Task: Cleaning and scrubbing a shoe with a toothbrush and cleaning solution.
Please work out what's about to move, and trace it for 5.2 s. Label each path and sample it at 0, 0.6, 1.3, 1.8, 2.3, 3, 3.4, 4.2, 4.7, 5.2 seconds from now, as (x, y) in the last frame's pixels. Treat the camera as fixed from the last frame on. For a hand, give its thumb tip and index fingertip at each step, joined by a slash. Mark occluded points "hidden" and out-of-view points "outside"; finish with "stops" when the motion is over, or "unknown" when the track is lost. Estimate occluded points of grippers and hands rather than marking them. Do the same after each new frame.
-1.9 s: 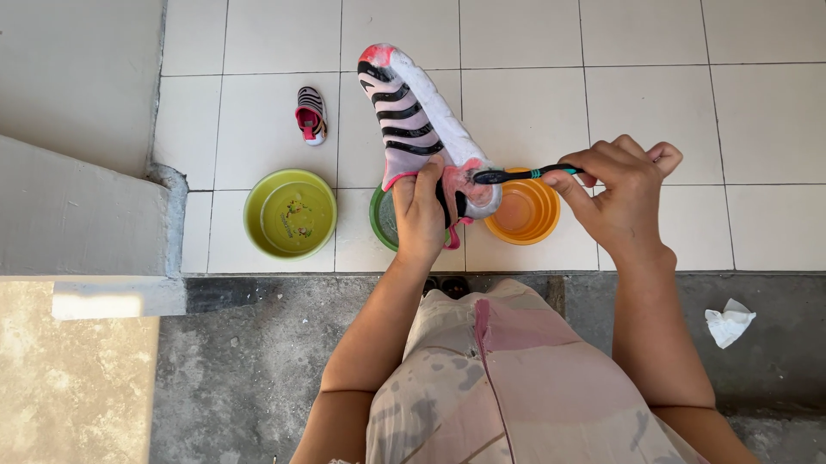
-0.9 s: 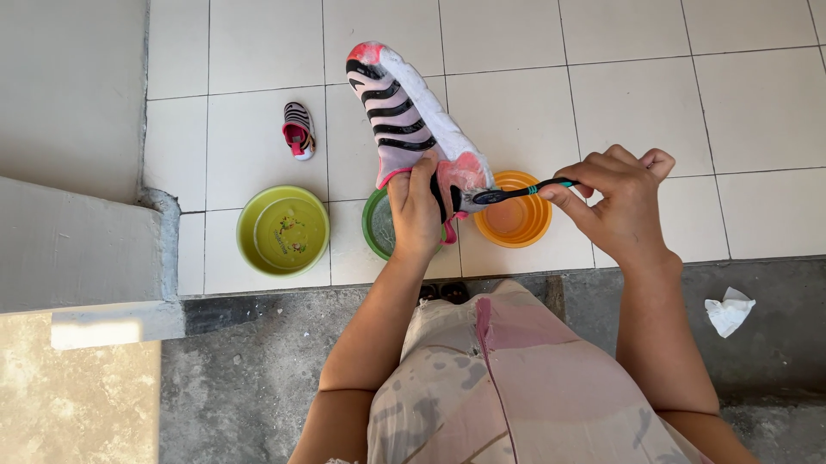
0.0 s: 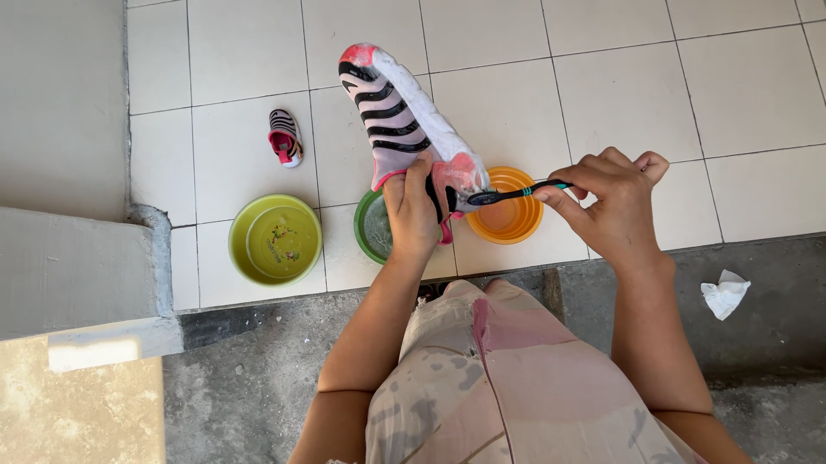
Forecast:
pink shoe with black stripes and white sole: (408, 126) (422, 127) (408, 140) (410, 143) (415, 140) (411, 136) (410, 142) (436, 160) (448, 160) (445, 160)
black and teal toothbrush: (523, 192) (512, 170) (512, 185) (530, 188) (515, 191) (510, 194) (514, 199) (535, 188) (516, 199) (537, 192)
left hand: (421, 157)/(430, 182) (430, 163)/(441, 181) (402, 149)/(420, 160) (402, 156)/(421, 162) (405, 153)/(421, 157) (405, 152)/(420, 156) (404, 153)/(423, 169) (404, 156)/(423, 147) (418, 154)/(438, 144) (419, 154)/(438, 144)
right hand: (534, 193)/(555, 191) (520, 176)/(542, 181) (520, 190)/(545, 188) (536, 190)/(559, 187) (524, 194)/(549, 188) (522, 195)/(550, 190) (525, 201)/(552, 194) (534, 195)/(555, 192) (525, 199)/(541, 198) (536, 196)/(551, 196)

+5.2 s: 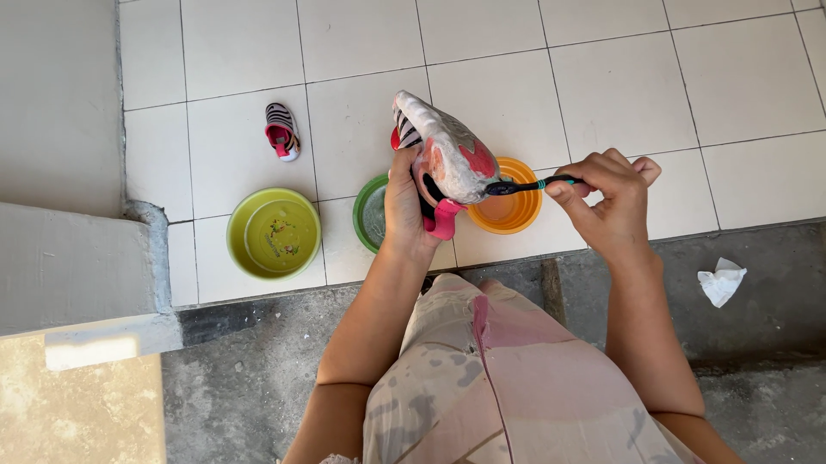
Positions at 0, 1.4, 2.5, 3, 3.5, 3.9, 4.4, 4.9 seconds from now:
pink shoe with black stripes and white sole: (443, 152) (418, 154) (400, 147) (404, 144) (402, 139) (414, 135) stops
black and teal toothbrush: (537, 184) (519, 177) (517, 175) (501, 184) (530, 175) (535, 166) (519, 179) (538, 172)
left hand: (416, 146)/(435, 136) (397, 148)/(409, 136) (396, 150)/(407, 150) (401, 150)/(414, 154) (402, 147)/(415, 152) (420, 144)/(430, 150) stops
right hand: (536, 188)/(551, 188) (520, 180)/(545, 180) (519, 178)/(546, 175) (512, 183)/(540, 179) (529, 182)/(556, 181) (535, 173)/(555, 177) (526, 179)/(544, 181) (534, 181)/(551, 181)

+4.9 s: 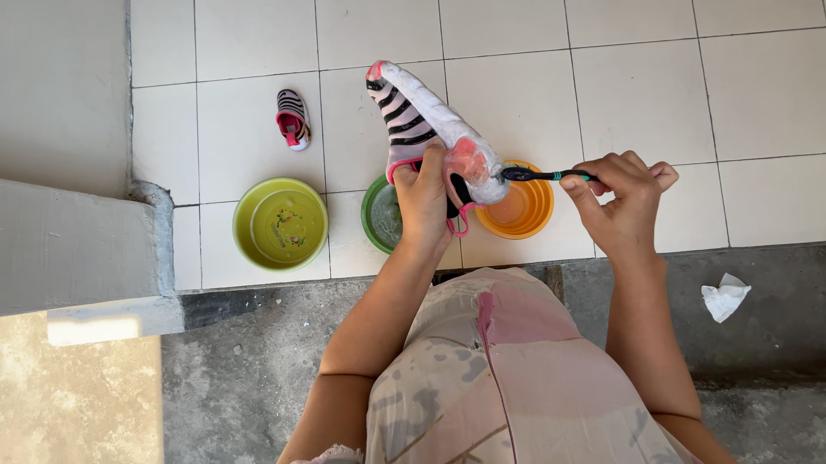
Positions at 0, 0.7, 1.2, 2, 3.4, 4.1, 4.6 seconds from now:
pink shoe with black stripes and white sole: (430, 129) (425, 129) (424, 132) (431, 133) (440, 129) (429, 123) (422, 112)
black and teal toothbrush: (552, 175) (543, 174) (522, 185) (543, 188) (555, 176) (534, 181) (542, 188)
left hand: (438, 145)/(448, 142) (432, 144)/(441, 140) (432, 143)/(442, 140) (442, 144)/(451, 141) (445, 148)/(457, 144) (450, 145)/(457, 163) (452, 143)/(456, 163)
right hand: (548, 183)/(565, 185) (544, 179)/(561, 182) (529, 186)/(546, 188) (542, 193)/(559, 191) (553, 185)/(568, 188) (542, 186)/(563, 188) (543, 193)/(568, 193)

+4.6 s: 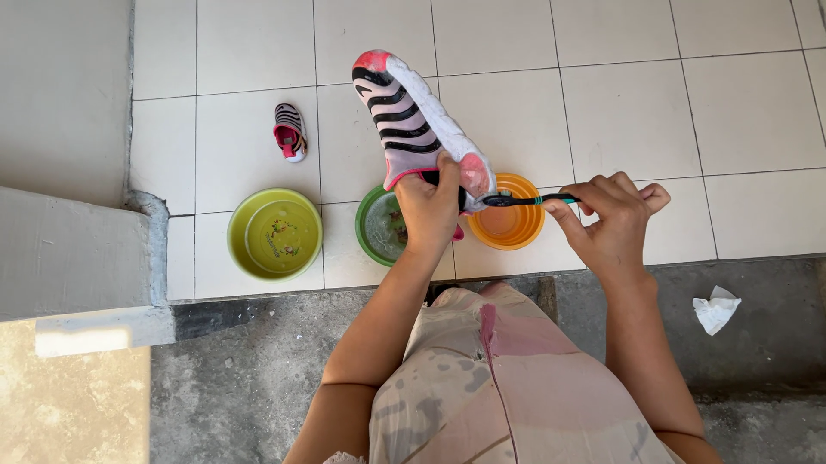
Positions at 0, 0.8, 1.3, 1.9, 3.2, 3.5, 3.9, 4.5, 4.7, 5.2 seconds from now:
pink shoe with black stripes and white sole: (418, 126) (419, 126) (414, 121) (421, 126) (437, 127) (439, 129) (439, 132) (456, 145) (463, 149) (465, 151)
black and teal toothbrush: (534, 200) (524, 202) (535, 196) (541, 197) (548, 194) (536, 199) (534, 203) (532, 208) (554, 188) (538, 213)
left hand: (448, 155)/(451, 176) (450, 150)/(453, 168) (445, 148)/(449, 157) (450, 149)/(454, 161) (452, 153)/(466, 168) (455, 152)/(466, 165) (455, 153)/(468, 159) (462, 157)/(472, 165) (463, 162)/(475, 165) (470, 168)/(480, 181)
right hand: (535, 204)/(559, 204) (536, 201)/(559, 198) (539, 199)/(568, 196) (542, 203)/(571, 198) (548, 195)/(557, 201) (541, 196)/(552, 202) (542, 196)/(554, 201) (537, 202)/(550, 204) (553, 192)/(564, 198) (541, 210)/(555, 210)

